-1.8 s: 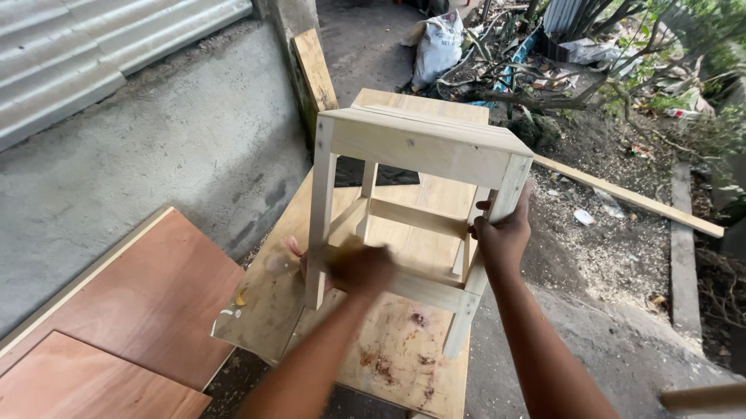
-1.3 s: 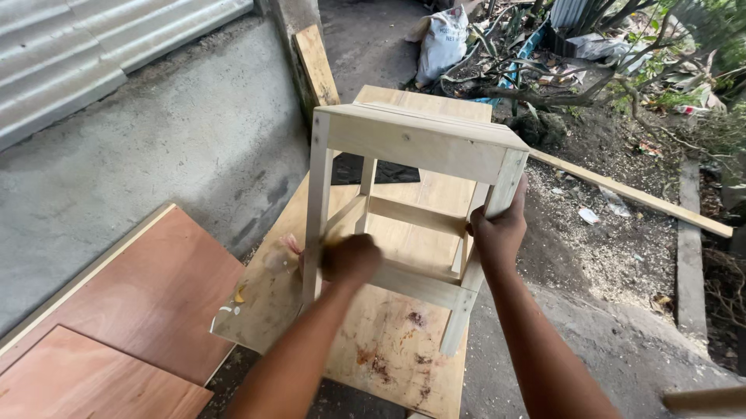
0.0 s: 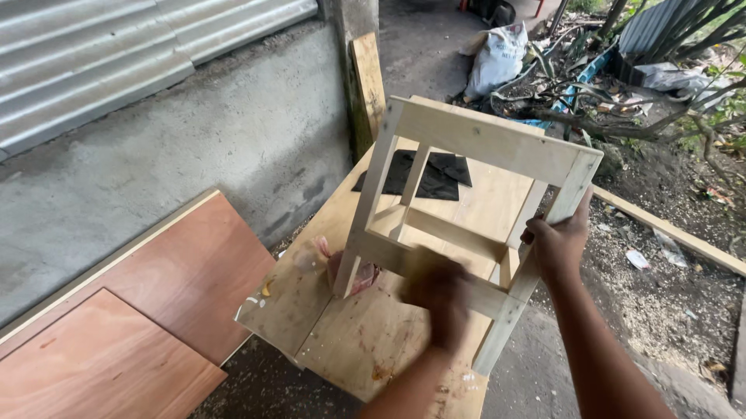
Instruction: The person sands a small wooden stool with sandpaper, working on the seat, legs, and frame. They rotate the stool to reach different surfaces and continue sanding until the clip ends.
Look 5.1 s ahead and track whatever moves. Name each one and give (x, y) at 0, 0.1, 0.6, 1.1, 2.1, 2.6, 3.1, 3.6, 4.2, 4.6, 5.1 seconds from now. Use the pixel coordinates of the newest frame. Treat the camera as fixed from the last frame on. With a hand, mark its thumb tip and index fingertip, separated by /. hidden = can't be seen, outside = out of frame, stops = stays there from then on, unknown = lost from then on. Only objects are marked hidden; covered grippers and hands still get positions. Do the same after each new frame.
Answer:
small wooden stool: (457, 215) (458, 214) (456, 217) (465, 216) (459, 213) (451, 204) (456, 203) (451, 207) (448, 210) (436, 220) (436, 224)
sandpaper piece with tan backing: (424, 275) (459, 289) (336, 242) (330, 250) (319, 266) (380, 240) (357, 231) (477, 318) (457, 265) (506, 229) (495, 250)
left hand: (456, 277)/(457, 272) (507, 304)/(508, 314) (364, 247)/(364, 239) (354, 242)/(346, 227) (329, 240)/(329, 240) (428, 240)/(431, 243) (395, 231)/(396, 232) (487, 336)/(488, 333) (432, 237)/(440, 235) (522, 225)/(500, 212) (506, 229)/(519, 229)
right hand: (534, 221)/(586, 183) (535, 221)/(588, 184) (532, 222)/(575, 183) (534, 216)/(578, 175) (531, 217)/(586, 176) (529, 211)/(579, 169) (529, 207)/(576, 169) (528, 211)/(577, 173) (517, 207)/(568, 173) (529, 210)/(523, 213) (529, 233)/(557, 211)

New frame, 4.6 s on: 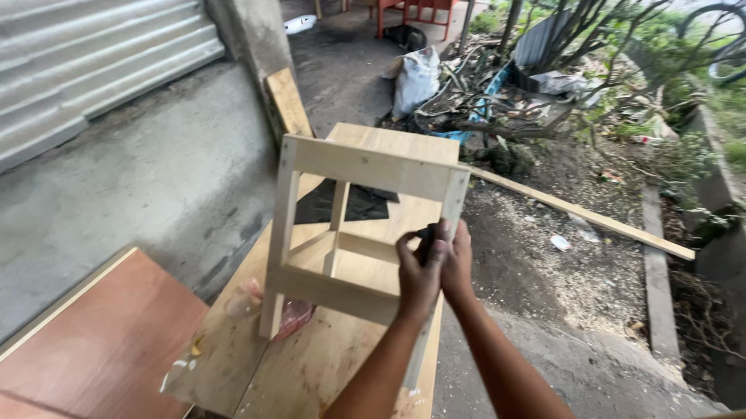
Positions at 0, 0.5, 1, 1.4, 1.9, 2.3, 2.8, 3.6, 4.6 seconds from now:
small wooden stool: (362, 244) (360, 249) (359, 246) (356, 248) (353, 250) (352, 252) (355, 240) (356, 238) (362, 226)
sandpaper piece with tan backing: (425, 243) (421, 263) (424, 253) (415, 256) (412, 248) (404, 128) (434, 148) (426, 258) (420, 244)
left hand: (438, 238)/(418, 228) (427, 243)/(440, 240) (423, 227)/(438, 228) (441, 298)/(439, 282) (426, 272)/(425, 249) (438, 174)/(445, 141) (456, 195)/(458, 168) (445, 285)/(452, 272) (431, 302)/(434, 294)
right hand: (443, 223)/(440, 224) (444, 244)/(465, 220) (441, 234)/(462, 210) (453, 231)/(460, 210) (453, 241)/(438, 220) (449, 244)/(439, 224) (455, 230)/(443, 216) (491, 213)/(448, 216) (448, 211)/(441, 198)

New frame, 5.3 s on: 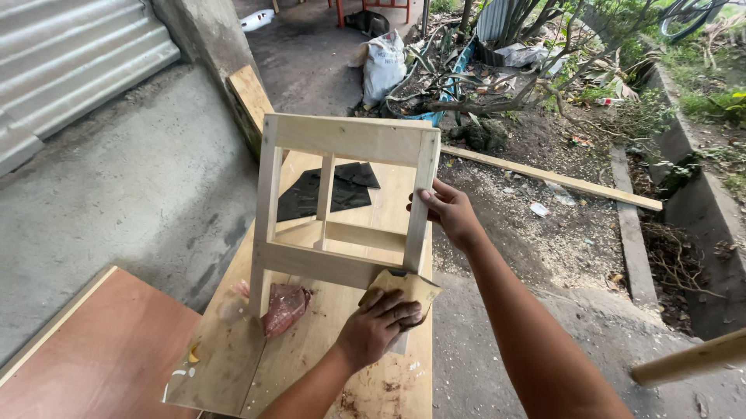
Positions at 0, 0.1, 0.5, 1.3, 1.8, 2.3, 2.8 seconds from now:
sandpaper piece with tan backing: (404, 293) (406, 260) (401, 304) (410, 336) (409, 311) (348, 364) (391, 241)
left hand: (416, 314)/(427, 302) (413, 295)/(427, 282) (409, 331)/(420, 326) (409, 354)/(398, 354) (405, 345)/(416, 341) (345, 347)/(339, 350) (423, 264)/(417, 269)
right hand: (424, 192)/(421, 176) (425, 195)/(424, 177) (417, 214)/(426, 182) (408, 233)/(419, 203) (407, 236)/(419, 206) (409, 235)/(419, 206) (417, 224)/(422, 204)

